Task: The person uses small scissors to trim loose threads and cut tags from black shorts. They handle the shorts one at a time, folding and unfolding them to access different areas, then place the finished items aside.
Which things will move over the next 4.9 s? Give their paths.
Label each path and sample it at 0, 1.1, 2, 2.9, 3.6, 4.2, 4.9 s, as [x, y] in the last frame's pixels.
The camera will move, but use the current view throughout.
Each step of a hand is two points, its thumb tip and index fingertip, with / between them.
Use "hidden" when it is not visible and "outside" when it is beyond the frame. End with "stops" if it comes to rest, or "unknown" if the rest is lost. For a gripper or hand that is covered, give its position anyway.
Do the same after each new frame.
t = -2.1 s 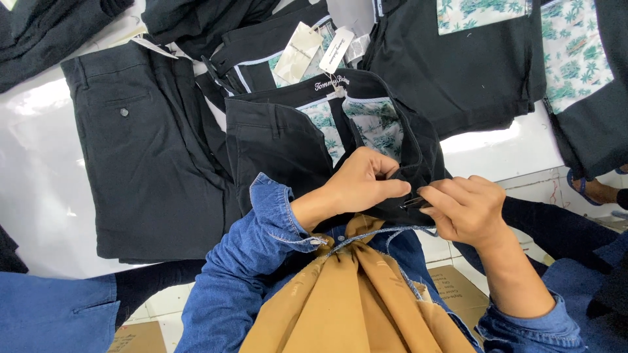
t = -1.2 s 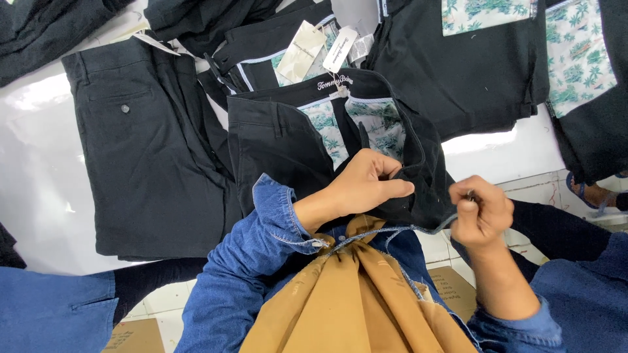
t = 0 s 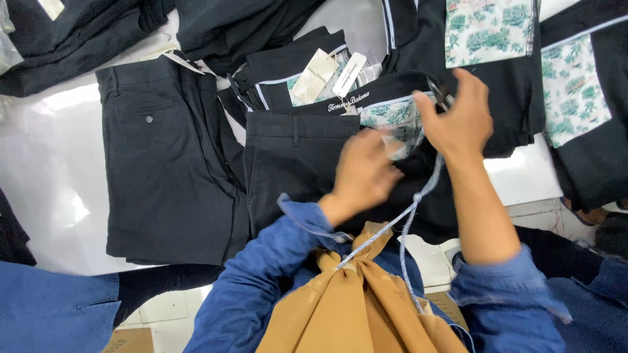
black shorts: [348, 162] [366, 92] [345, 111] stops
small thread scissors: [441, 97] [519, 208] [402, 213] [360, 213] [365, 217] [365, 212] [362, 211]
left hand: [394, 173]/[393, 139] [242, 207]/[238, 202] [311, 205]/[311, 204] [343, 209]/[339, 201] [351, 203]/[347, 197] [353, 197]/[353, 191] [346, 200]/[354, 202]
right hand: [424, 100]/[457, 77] [496, 203]/[488, 200] [385, 210]/[384, 204] [353, 201]/[352, 206] [359, 205]/[357, 200] [363, 217]/[368, 206] [357, 215]/[365, 201]

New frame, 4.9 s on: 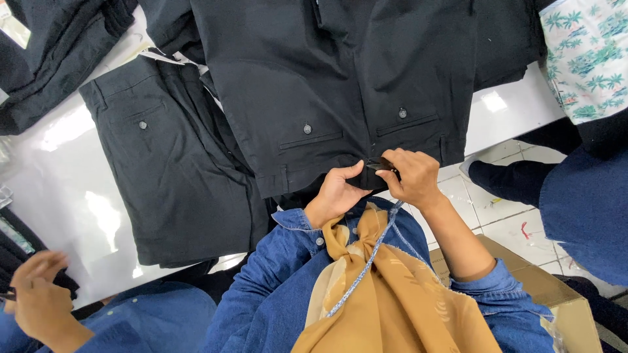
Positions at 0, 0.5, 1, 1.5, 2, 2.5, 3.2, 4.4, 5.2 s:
small thread scissors: [383, 166] [384, 165] [438, 142] [410, 162] [393, 168] [389, 168] [432, 146] [413, 133] [443, 121]
left hand: [363, 160]/[371, 161] [364, 160]/[371, 159] [362, 167]/[352, 152] [364, 168]/[361, 154] [364, 160]/[373, 153] [364, 161]/[374, 161] [391, 135]/[407, 104] [383, 108]/[386, 108] [410, 119]/[412, 113]
right hand: [378, 171]/[384, 155] [379, 167]/[384, 155] [402, 144]/[408, 158] [387, 151]/[389, 155] [386, 167]/[391, 156] [381, 168]/[386, 161] [427, 135]/[421, 139] [409, 130]/[409, 114] [423, 118]/[429, 117]

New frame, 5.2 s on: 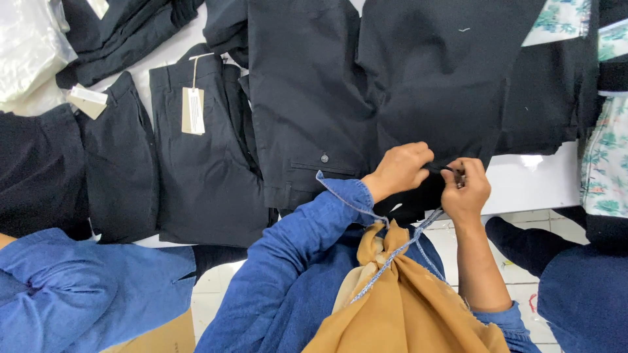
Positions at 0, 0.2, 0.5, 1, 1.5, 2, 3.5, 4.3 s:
black shorts: [373, 103] [373, 104] [373, 107] [372, 112] [371, 110] [369, 113] [370, 117] [376, 120]
small thread scissors: [458, 177] [452, 184] [439, 203] [442, 200] [442, 199] [434, 196] [441, 206] [480, 232]
left hand: [425, 168]/[428, 163] [419, 185]/[421, 181] [425, 189]/[430, 185] [428, 193]/[430, 197] [425, 194]/[423, 195] [407, 185]/[407, 187] [408, 174]/[411, 179] [420, 191]/[425, 187]
right hand: [440, 169]/[445, 171] [435, 172]/[441, 173] [425, 191]/[436, 191] [434, 196]/[435, 201] [428, 193]/[432, 201] [414, 190]/[425, 198] [422, 199]/[425, 208] [454, 217]/[443, 210]

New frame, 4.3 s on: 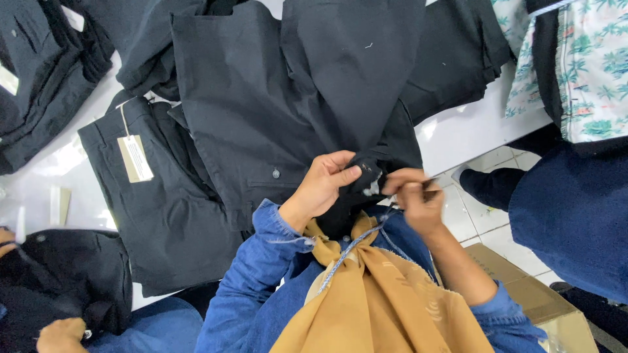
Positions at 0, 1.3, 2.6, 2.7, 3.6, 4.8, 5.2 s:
black shorts: [302, 116] [310, 119] [314, 111] [316, 111] [315, 121] stops
small thread scissors: [427, 190] [402, 194] [420, 174] [424, 180] [400, 195] [394, 207] [376, 219]
left hand: [364, 170]/[368, 164] [383, 198]/[389, 193] [376, 157]/[394, 153] [386, 157]/[402, 162] [382, 173]/[385, 185] [378, 181]/[382, 166] [366, 172]/[364, 176]
right hand: [400, 184]/[391, 181] [399, 200]/[403, 188] [407, 178]/[413, 153] [409, 183]/[419, 153] [395, 198]/[396, 180] [399, 210]/[396, 197] [386, 216]/[376, 197]

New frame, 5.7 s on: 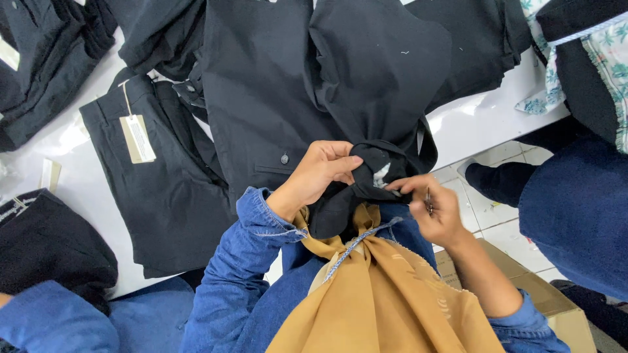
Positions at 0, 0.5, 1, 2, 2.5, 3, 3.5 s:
black shorts: [322, 103] [322, 104] [322, 103] [329, 99] [329, 105] [314, 111] [311, 117]
small thread scissors: [429, 202] [402, 194] [412, 192] [456, 163] [349, 192] [307, 171] [316, 193]
left hand: [362, 158]/[363, 165] [369, 170]/[375, 172] [369, 169]/[377, 167] [395, 191]/[401, 167] [286, 165]/[290, 155] [284, 155]/[292, 153] [294, 186]/[292, 180]
right hand: [415, 206]/[402, 193] [370, 186]/[372, 178] [407, 202]/[406, 179] [432, 162]/[428, 151] [342, 187]/[338, 179] [312, 165]/[302, 159] [318, 184]/[301, 181]

